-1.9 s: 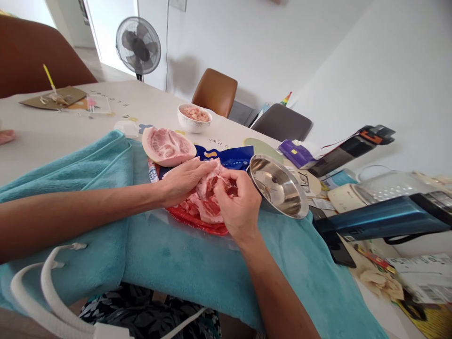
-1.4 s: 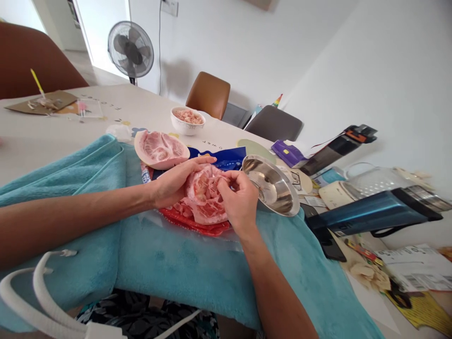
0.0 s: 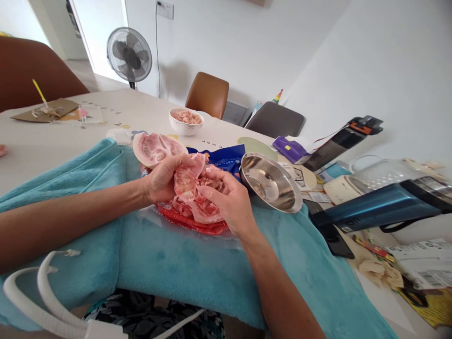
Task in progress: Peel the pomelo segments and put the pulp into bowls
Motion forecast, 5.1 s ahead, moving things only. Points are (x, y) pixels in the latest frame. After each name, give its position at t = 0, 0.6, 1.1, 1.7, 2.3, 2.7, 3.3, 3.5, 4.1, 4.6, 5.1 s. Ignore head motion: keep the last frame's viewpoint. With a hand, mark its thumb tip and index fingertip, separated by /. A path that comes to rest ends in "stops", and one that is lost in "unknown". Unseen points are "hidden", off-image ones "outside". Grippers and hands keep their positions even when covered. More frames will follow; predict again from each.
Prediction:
partly peeled pink pomelo section: (197, 190) (198, 193) (197, 191) (198, 189) (205, 195) (207, 202) (211, 204) stops
small piece of pomelo pulp: hidden hidden hidden hidden hidden hidden (231, 177) (235, 178) (231, 172) (227, 167) (229, 168)
left hand: (197, 164)/(204, 161) (202, 175)/(208, 170) (200, 172)/(203, 167) (197, 166)/(205, 162) (200, 171)/(205, 165) (207, 192)/(205, 193) (224, 172)/(228, 170) (230, 180)/(235, 180) (230, 171)/(230, 178) (234, 165)/(232, 169) (234, 160)/(232, 172)
right hand: (201, 186)/(204, 175) (212, 179)/(212, 183) (221, 174)/(222, 177) (231, 177)/(236, 176) (233, 172)/(232, 171) (234, 170)/(235, 172) (237, 170)/(238, 167) (240, 170)/(239, 165) (234, 171)/(235, 168) (227, 175)/(227, 169) (230, 173)/(231, 173)

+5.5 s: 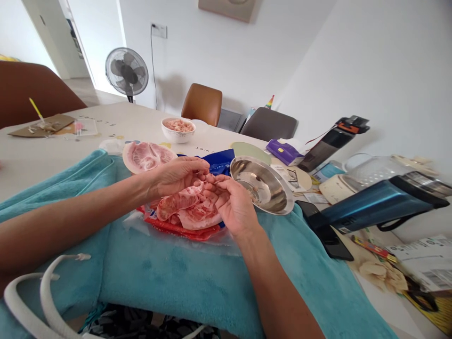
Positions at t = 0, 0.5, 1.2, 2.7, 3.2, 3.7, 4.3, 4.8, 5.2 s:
small piece of pomelo pulp: (209, 177) (246, 176) (301, 175) hidden (221, 176) (221, 181) (228, 180) (240, 175) (308, 164)
left hand: (211, 169)/(209, 168) (207, 165)/(205, 166) (209, 166)/(206, 167) (215, 171)/(220, 179) (219, 180)/(226, 186) (225, 182)/(219, 193) (233, 183)/(220, 200) (233, 188)/(215, 197) (269, 179)/(260, 183)
right hand: (217, 182)/(218, 177) (241, 164)/(223, 166) (313, 156)/(309, 160) (215, 174)/(211, 167) (226, 171)/(223, 172) (221, 176)/(219, 179) (232, 175)/(229, 178) (247, 171)/(247, 174) (313, 164)/(313, 164)

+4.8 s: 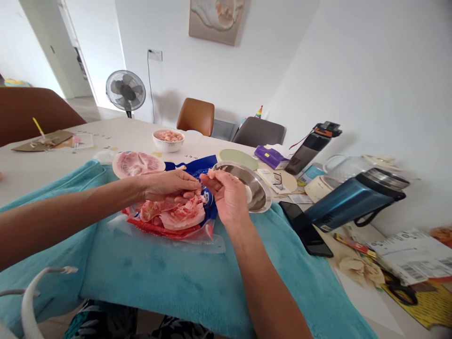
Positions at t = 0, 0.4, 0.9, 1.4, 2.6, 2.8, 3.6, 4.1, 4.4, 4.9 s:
small piece of pomelo pulp: (210, 175) (271, 164) (272, 166) (269, 167) (200, 176) (187, 182) (183, 181) stops
left hand: (205, 187)/(190, 196) (239, 178)/(232, 183) (248, 189)/(235, 191) (239, 186)/(233, 187) (186, 172)/(189, 173) (187, 183)/(191, 182) (184, 185)/(187, 186) (179, 183)/(185, 182) (178, 187)/(188, 180) (183, 183)/(184, 184)
right hand: (216, 171)/(216, 174) (275, 164)/(275, 164) (277, 165)/(276, 165) (274, 165)/(272, 165) (206, 172)/(207, 175) (192, 178)/(192, 180) (190, 182)/(192, 187) (184, 185)/(182, 187) (186, 181)/(186, 185) (182, 183)/(183, 185)

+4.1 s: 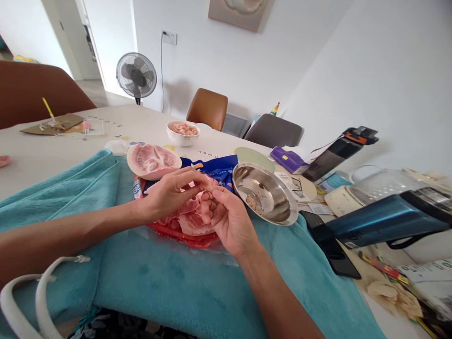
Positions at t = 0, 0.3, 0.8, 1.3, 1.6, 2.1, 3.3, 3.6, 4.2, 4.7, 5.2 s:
small piece of pomelo pulp: (210, 185) (211, 188) (208, 187) (207, 187) (207, 185) (206, 187) (216, 188) (286, 172) (281, 174) (275, 174) (270, 177)
left hand: (203, 187)/(210, 186) (203, 192)/(215, 184) (211, 189)/(211, 189) (206, 186)/(208, 189) (212, 192)/(210, 191) (205, 192)/(210, 193) (207, 189)/(208, 193) (239, 174)/(233, 179) (266, 177)/(264, 180) (276, 172)/(277, 173) (279, 178)/(271, 182)
right hand: (212, 192)/(209, 193) (214, 186)/(213, 191) (211, 189)/(210, 191) (213, 188)/(212, 201) (210, 188)/(209, 199) (212, 188)/(212, 197) (227, 183)/(226, 191) (290, 166)/(289, 171) (287, 170)/(288, 173) (280, 174)/(280, 174) (277, 174)/(273, 178)

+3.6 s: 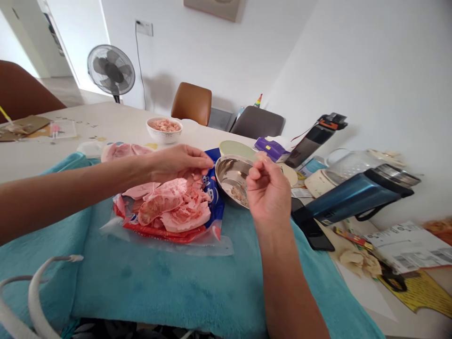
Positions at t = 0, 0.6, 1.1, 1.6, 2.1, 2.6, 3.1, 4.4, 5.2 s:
small piece of pomelo pulp: (259, 160) (257, 162) (251, 163) (246, 166) (244, 167) (242, 167) (243, 169) hidden hidden
left hand: (216, 166)/(210, 172) (245, 167)/(244, 170) (252, 161)/(253, 162) (254, 166)/(248, 171) (246, 169)/(241, 173) (243, 168)/(239, 173) (247, 168)/(243, 173) (187, 170)/(183, 175) (178, 169)/(178, 174)
right hand: (262, 154)/(261, 159) (262, 158)/(263, 161) (255, 163)/(255, 163) (251, 163)/(250, 167) (248, 167)/(249, 168) (244, 166)/(246, 168) (244, 168)/(247, 172) (252, 167)/(258, 161) (249, 165)/(251, 165)

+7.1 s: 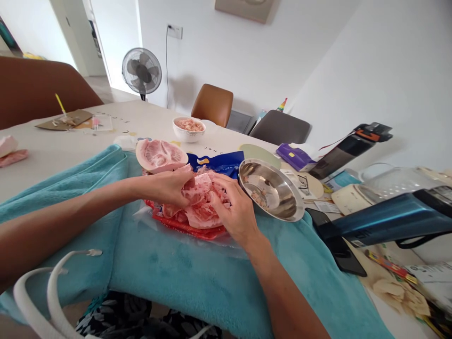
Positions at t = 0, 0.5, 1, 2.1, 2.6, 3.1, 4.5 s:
left hand: (191, 202)/(188, 192) (197, 178)/(192, 177) (204, 166)/(197, 170) (205, 164)/(199, 169) (204, 173)/(204, 175) (202, 169)/(202, 172) (201, 176)/(197, 177)
right hand: (213, 193)/(207, 180) (207, 194)/(207, 181) (207, 192)/(203, 187) (214, 187)/(211, 189) (227, 181)/(225, 181) (235, 179)/(232, 172) (208, 184)/(203, 193)

